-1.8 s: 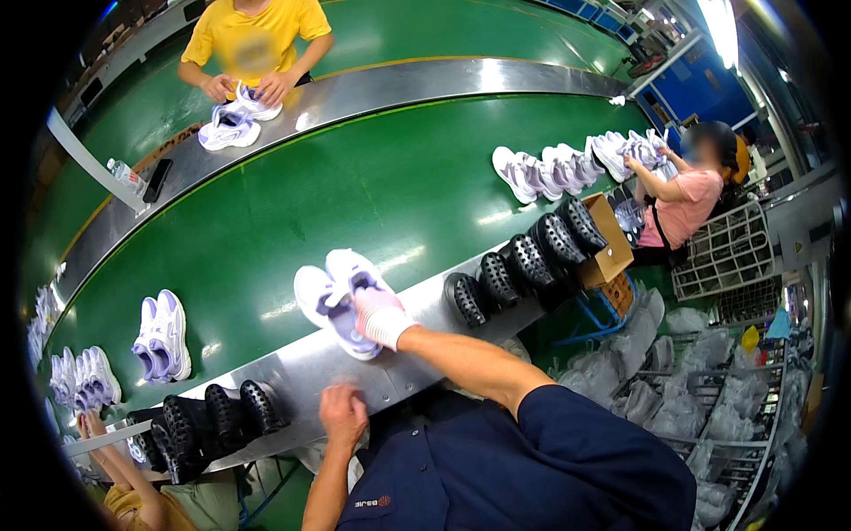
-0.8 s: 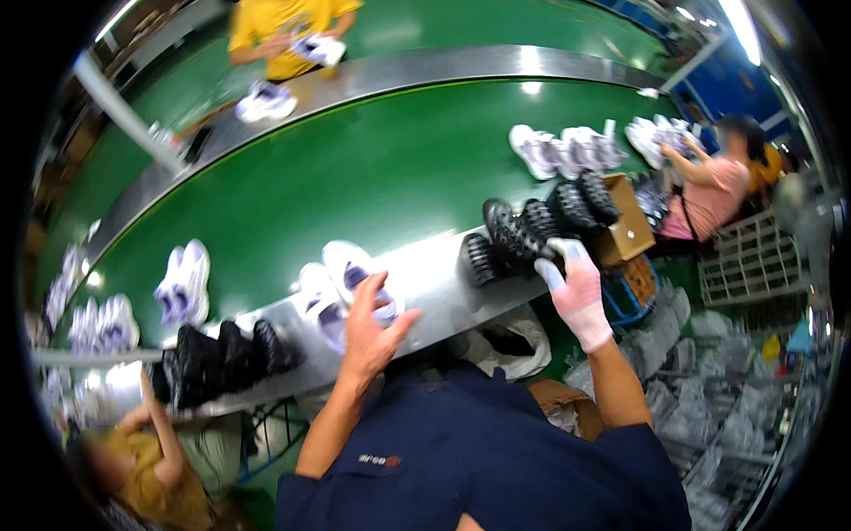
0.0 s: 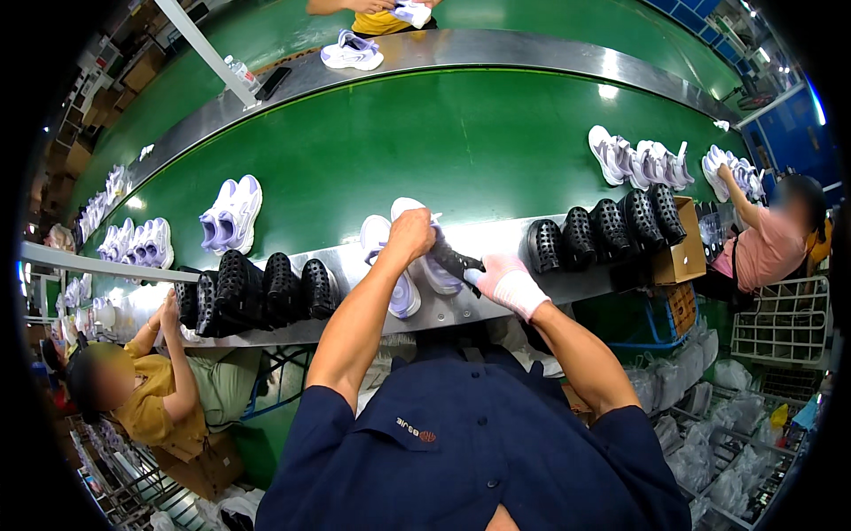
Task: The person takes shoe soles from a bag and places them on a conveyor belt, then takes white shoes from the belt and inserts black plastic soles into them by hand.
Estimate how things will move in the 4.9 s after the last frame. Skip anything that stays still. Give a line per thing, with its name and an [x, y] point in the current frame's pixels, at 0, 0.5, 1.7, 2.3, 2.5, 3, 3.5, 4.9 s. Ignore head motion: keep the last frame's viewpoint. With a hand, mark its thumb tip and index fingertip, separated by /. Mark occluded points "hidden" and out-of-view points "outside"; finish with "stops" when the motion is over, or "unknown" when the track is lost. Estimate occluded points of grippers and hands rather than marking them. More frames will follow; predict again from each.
white and lavender sneaker: [394, 276] [394, 276] [394, 276] [394, 276] [394, 276] [394, 276] [408, 247] [401, 253]
white and lavender sneaker: [428, 252] [463, 246] [436, 247] stops
black perforated plastic insert: hidden [238, 274] [238, 283] [415, 255] [432, 307] [426, 301] [434, 270] [409, 264]
left hand: [433, 230]/[426, 220] [469, 271]/[443, 226] [250, 300]/[228, 300] [410, 307]/[383, 284] [404, 290]/[395, 265] [409, 270]/[405, 263] [416, 250]/[411, 239] [404, 283]/[384, 256]
right hand: [470, 275]/[487, 275] [478, 274]/[492, 257] [491, 262]/[498, 250] [420, 274]/[410, 266] [436, 309]/[420, 307] [428, 317]/[454, 313] [442, 281]/[456, 276] [418, 273]/[430, 271]

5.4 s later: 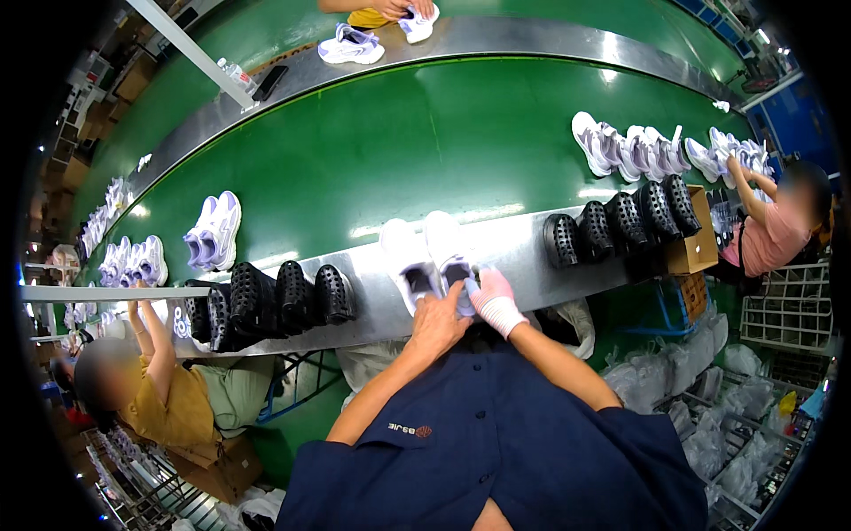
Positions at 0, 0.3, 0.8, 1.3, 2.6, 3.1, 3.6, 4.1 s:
white and lavender sneaker: [407, 263] [402, 252] [358, 166] [341, 177] stops
white and lavender sneaker: [451, 259] [443, 254] [380, 160] stops
white and gray-lilac sneaker: [590, 143] [590, 143] [590, 143] [588, 142] [486, 180] [465, 256] [445, 258] [445, 258]
white and gray-lilac sneaker: [618, 151] [618, 151] [618, 151] [614, 144] [527, 187] [503, 251] [474, 239] [474, 239]
left hand: [467, 323]/[462, 289] [446, 304]/[440, 291] [410, 208]/[408, 186] [473, 271]/[460, 245] [467, 252]/[455, 239] [452, 234]/[449, 229] [434, 287]/[427, 293] [494, 301]/[488, 301]
right hand: [468, 282]/[477, 280] [478, 283]/[480, 281] [500, 296]/[503, 295] [598, 158]/[601, 162] [513, 173]/[513, 174] [478, 239]/[480, 236] [548, 262]/[562, 254] [569, 263]/[584, 264]

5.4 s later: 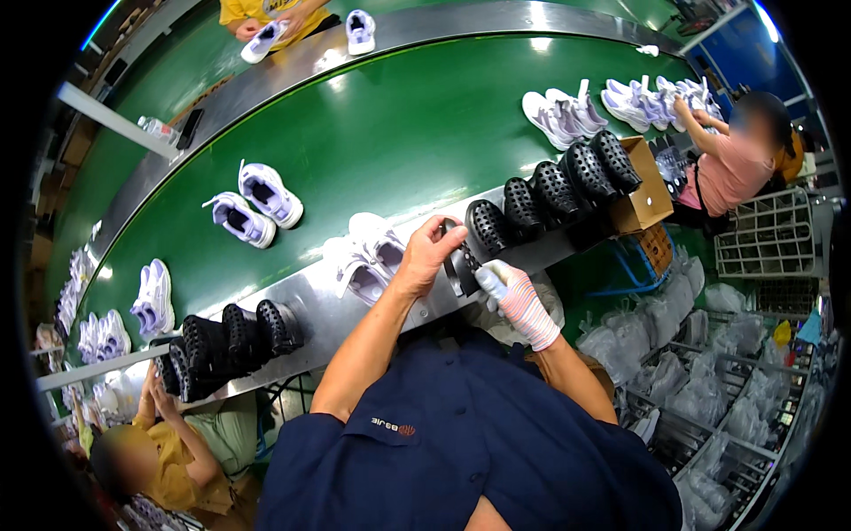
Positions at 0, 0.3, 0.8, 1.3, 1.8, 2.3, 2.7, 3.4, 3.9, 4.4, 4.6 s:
black perforated plastic insert: [460, 260] [430, 331] hidden hidden hidden hidden hidden hidden [436, 271] [491, 327] [509, 355]
left hand: [464, 229]/[464, 222] [435, 258]/[432, 259] [391, 316]/[391, 314] [409, 382]/[407, 373] [401, 422]/[420, 420] [415, 419]/[419, 414] [402, 390]/[389, 365] [418, 335]/[423, 325] [431, 282]/[433, 278] [466, 342]/[465, 340] [476, 372]/[479, 366]
right hand: [475, 272]/[478, 282] [446, 285]/[447, 295] [481, 296]/[477, 295] [503, 359]/[498, 360] [488, 402]/[484, 403] [474, 405]/[476, 412] [477, 407]/[475, 414] [476, 413]/[476, 414] [474, 415]/[477, 413] [476, 404]/[484, 403] [500, 379]/[491, 367]

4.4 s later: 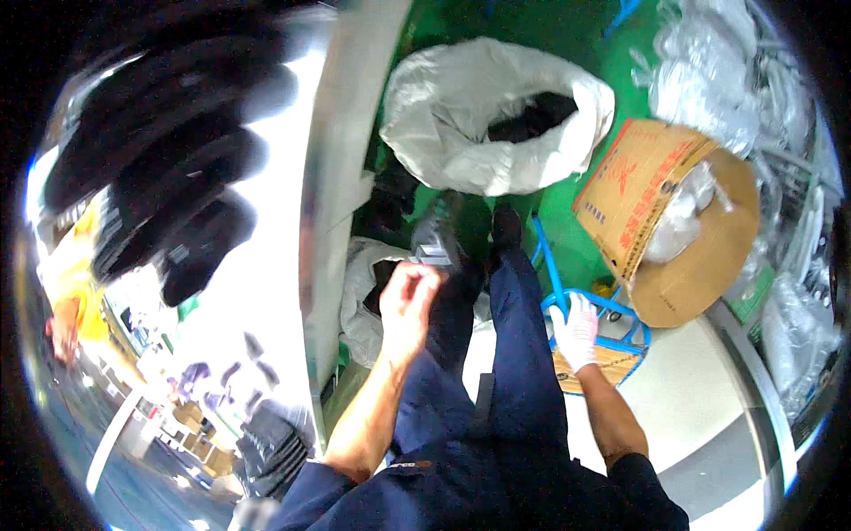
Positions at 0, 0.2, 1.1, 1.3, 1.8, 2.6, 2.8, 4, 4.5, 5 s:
white and gray-lilac sneaker: [202, 336] [202, 336] [195, 373] [228, 337] [236, 320] [219, 309] [211, 317] [188, 386] stops
black perforated plastic insert: [436, 236] [428, 332] [230, 408] [219, 367] [221, 330] [246, 303] [252, 302] hidden hidden hidden
black perforated plastic insert: hidden hidden hidden hidden hidden hidden hidden [208, 437] [256, 440] [238, 408]
left hand: [433, 278]/[432, 275] [418, 385]/[409, 380] [204, 407]/[189, 391] [210, 352]/[204, 345] [214, 314]/[219, 309] [251, 326]/[234, 318] [239, 337]/[231, 333] [238, 463]/[229, 463] [236, 402]/[237, 398] [224, 382]/[220, 383]
right hand: [557, 307]/[571, 294] [467, 381]/[457, 342] [242, 430]/[254, 410] [233, 387]/[242, 367] [226, 335]/[210, 314] [244, 305]/[246, 287] [246, 302]/[247, 281] [214, 448]/[224, 432] [234, 461]/[217, 418] [245, 426]/[248, 400]

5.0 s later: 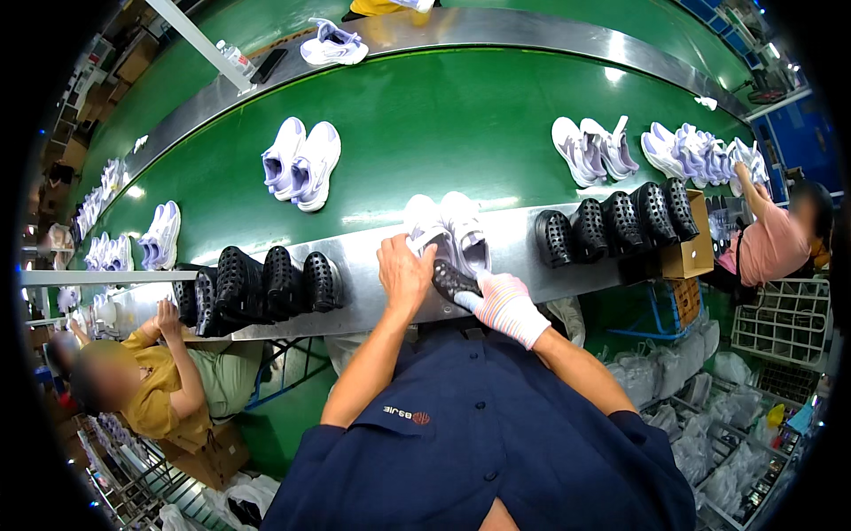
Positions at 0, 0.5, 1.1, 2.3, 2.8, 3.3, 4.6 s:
white and gray-lilac sneaker: [427, 231] [420, 256] [416, 261] [418, 234] [393, 169] [374, 140] [374, 140]
white and gray-lilac sneaker: [467, 234] [467, 234] [467, 234] [453, 230] [431, 168] [421, 129] [421, 129]
white and gray-lilac sneaker: [573, 151] [573, 151] [573, 151] [573, 151] [573, 151] [567, 150] [426, 253]
white and gray-lilac sneaker: [608, 147] [608, 147] [608, 147] [608, 147] [608, 147] [597, 145] [462, 243]
black perforated plastic insert: [453, 281] [428, 258] [434, 260] hidden hidden hidden hidden
left hand: [427, 248]/[412, 238] [412, 243]/[413, 243] [421, 249]/[416, 224] [442, 306]/[442, 270] [421, 215]/[415, 199] [401, 281]/[398, 270] [419, 275]/[403, 252]
right hand: [458, 298]/[482, 294] [446, 274]/[451, 268] [445, 270]/[454, 252] [466, 268]/[472, 266] [478, 273]/[483, 269] [586, 166]/[585, 166] [478, 266]/[489, 261]

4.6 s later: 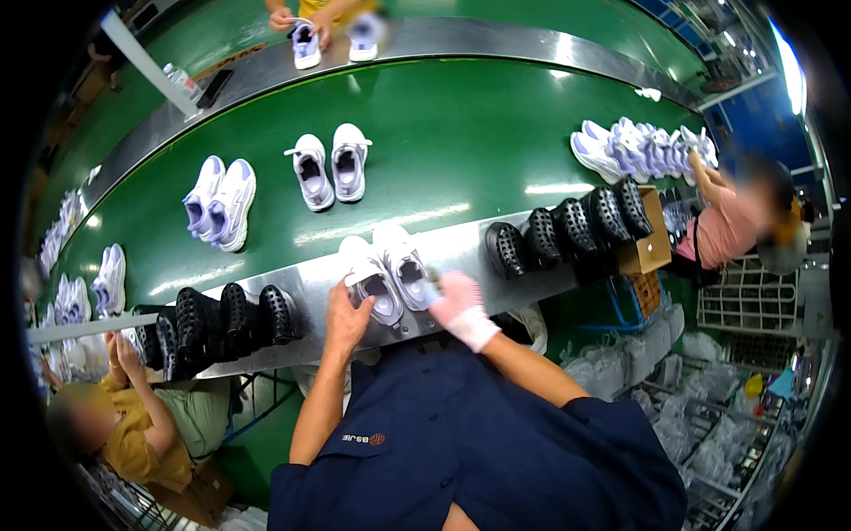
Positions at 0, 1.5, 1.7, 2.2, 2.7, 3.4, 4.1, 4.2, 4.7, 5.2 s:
white and gray-lilac sneaker: [370, 280] [387, 291] [387, 291] [387, 291] [387, 291] [387, 291] [387, 291] [387, 291] [387, 291] [369, 262]
white and gray-lilac sneaker: [406, 265] [414, 270] [422, 264] [434, 252] [428, 245] [424, 256] stops
black perforated plastic insert: [505, 248] [427, 286] [436, 268] [443, 267] [440, 262] hidden hidden hidden hidden hidden
black perforated plastic insert: hidden hidden hidden hidden hidden [286, 312] [386, 302] [397, 326] [415, 319] [409, 269]
left hand: [368, 299]/[351, 277] [410, 264]/[399, 251] [419, 264]/[417, 258] [432, 263]/[424, 222] [429, 270]/[409, 231] [367, 308]/[346, 297] [396, 333]/[374, 318] [382, 314]/[364, 297] [398, 282]/[397, 280] [400, 267]/[393, 262]
right hand: [425, 286]/[436, 280] [438, 303]/[455, 300] [447, 289]/[456, 286] [448, 282]/[459, 264] [445, 262]/[452, 254] [454, 273]/[465, 262] [391, 307]/[381, 309] [397, 327]/[390, 329] [414, 342]/[444, 327] [412, 287]/[413, 280]

